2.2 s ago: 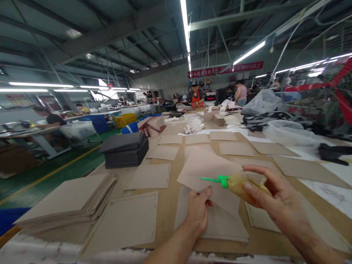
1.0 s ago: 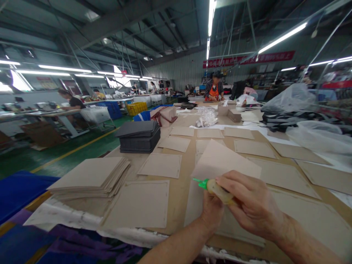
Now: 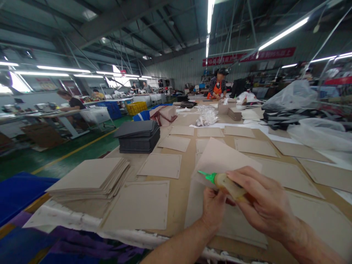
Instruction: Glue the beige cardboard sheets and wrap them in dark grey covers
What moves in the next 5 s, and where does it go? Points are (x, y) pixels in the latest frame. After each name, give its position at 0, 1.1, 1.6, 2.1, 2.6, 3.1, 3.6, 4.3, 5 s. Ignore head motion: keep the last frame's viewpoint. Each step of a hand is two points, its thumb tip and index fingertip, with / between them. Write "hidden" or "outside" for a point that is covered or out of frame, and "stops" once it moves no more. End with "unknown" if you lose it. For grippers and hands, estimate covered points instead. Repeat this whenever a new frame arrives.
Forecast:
glue bottle with green nozzle: (229, 186) (249, 152) (258, 152) (263, 148) (287, 159) (306, 166) (308, 170) (299, 196) (297, 222)
beige cardboard sheet: (225, 166) (228, 174) (229, 175) (231, 173) (225, 170) (222, 169) (221, 168) (218, 167) (217, 167)
left hand: (229, 188)/(231, 189) (231, 187)/(230, 185) (231, 187)/(228, 186) (231, 188)/(228, 188) (228, 186)/(221, 181) (224, 184)/(213, 177) (223, 183)/(213, 175) (221, 181)/(211, 175) (220, 180)/(211, 174)
right hand: (232, 190)/(225, 180) (252, 158)/(245, 146) (261, 155)/(253, 145) (271, 150)/(262, 143) (284, 156)/(280, 150) (303, 164)/(301, 158) (303, 168)/(301, 162) (309, 198)/(295, 189) (311, 224)/(293, 208)

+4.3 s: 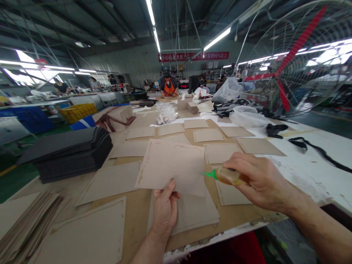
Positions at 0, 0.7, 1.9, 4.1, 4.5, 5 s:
glue bottle with green nozzle: (229, 175) (231, 197) (230, 195) (305, 241) (228, 236) (237, 220)
beige cardboard sheet: (172, 166) (172, 167) (172, 166) (294, 177) stops
beige cardboard sheet: (191, 211) (191, 211) (191, 211) (191, 211) (191, 211) (183, 198)
left hand: (176, 180)/(169, 176) (176, 179)/(168, 175) (177, 178)/(169, 175) (161, 221)/(162, 210) (161, 226)/(159, 211) (159, 225)/(157, 209)
right hand: (236, 175)/(227, 170) (239, 194)/(227, 187) (238, 191)/(226, 182) (307, 234)/(295, 218) (228, 226)/(221, 209) (233, 211)/(225, 204)

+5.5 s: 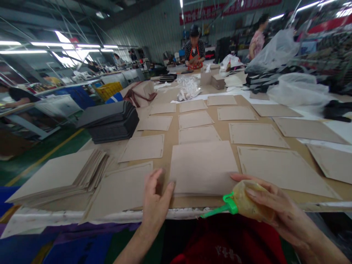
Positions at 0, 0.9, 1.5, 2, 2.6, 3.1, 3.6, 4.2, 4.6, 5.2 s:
glue bottle with green nozzle: (250, 201) (250, 168) (198, 184) (201, 176) (199, 176) (204, 155) (215, 127) (234, 128) (246, 126) (270, 127)
beige cardboard sheet: (202, 168) (202, 148) (199, 151) (200, 150) (201, 149) (199, 152) (205, 156) (204, 153) (206, 152) (206, 149)
left hand: (171, 184)/(165, 174) (199, 166)/(201, 171) (200, 170)/(200, 176) (201, 169)/(203, 177) (202, 169)/(206, 176) (203, 168)/(205, 169) (203, 168)/(206, 178) (201, 168)/(204, 175) (202, 168)/(202, 172) (200, 168)/(198, 173)
right hand: (248, 187)/(234, 176) (249, 169)/(248, 151) (211, 181)/(193, 172) (209, 179)/(195, 172) (207, 176)/(195, 174) (213, 150)/(201, 146) (221, 127)/(211, 120) (239, 126)/(229, 121) (253, 125)/(241, 120) (264, 125)/(263, 122)

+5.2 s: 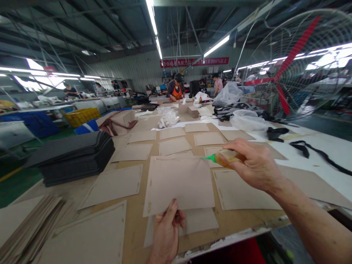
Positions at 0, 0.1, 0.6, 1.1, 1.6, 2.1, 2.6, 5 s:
glue bottle with green nozzle: (227, 158) (226, 158) (233, 163) (238, 193) (239, 204) (241, 178) (242, 206) hidden
beige cardboard sheet: (179, 183) (179, 184) (180, 184) (179, 182) (176, 183) (181, 184) (178, 182) outside
right hand: (222, 156)/(222, 153) (224, 156)/(223, 152) (233, 163)/(228, 159) (239, 184)/(231, 183) (242, 201)/(233, 196) (246, 178)/(238, 171) (249, 202)/(235, 196) unknown

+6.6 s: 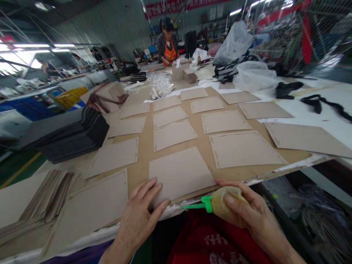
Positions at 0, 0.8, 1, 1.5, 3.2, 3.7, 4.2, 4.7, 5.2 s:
glue bottle with green nozzle: (227, 205) (243, 194) (261, 184) (249, 161) (143, 181) (151, 157) (156, 121) (157, 124) (175, 113)
beige cardboard sheet: (180, 174) (172, 168) (152, 155) (94, 151) hidden (157, 140) (161, 148) (163, 151) (164, 145)
left hand: (165, 200)/(162, 186) (152, 191)/(159, 172) (136, 186)/(141, 173) (135, 170)/(136, 172) unknown
right hand: (228, 195)/(220, 185) (246, 179)/(221, 173) (260, 169)/(236, 165) (248, 149)/(241, 136) (156, 173)/(138, 173) (161, 155)/(144, 152) (168, 118)/(151, 112) (170, 119)/(152, 114) (180, 110)/(169, 107)

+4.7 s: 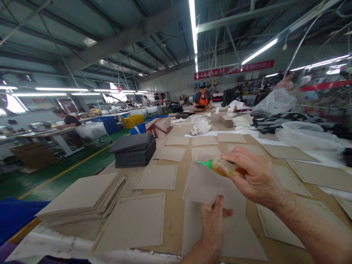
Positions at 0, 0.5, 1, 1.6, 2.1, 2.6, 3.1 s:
glue bottle with green nozzle: (224, 166) (239, 162) (260, 165) (278, 169) (290, 175) (288, 193) (288, 207)
beige cardboard sheet: (213, 187) (214, 182) (215, 181) (213, 180) stops
right hand: (234, 165)/(223, 159) (244, 161)/(235, 157) (263, 164)/(257, 159) (275, 167)/(275, 164) (284, 171)/(283, 168) (289, 190)/(282, 184) (299, 215)/(284, 202)

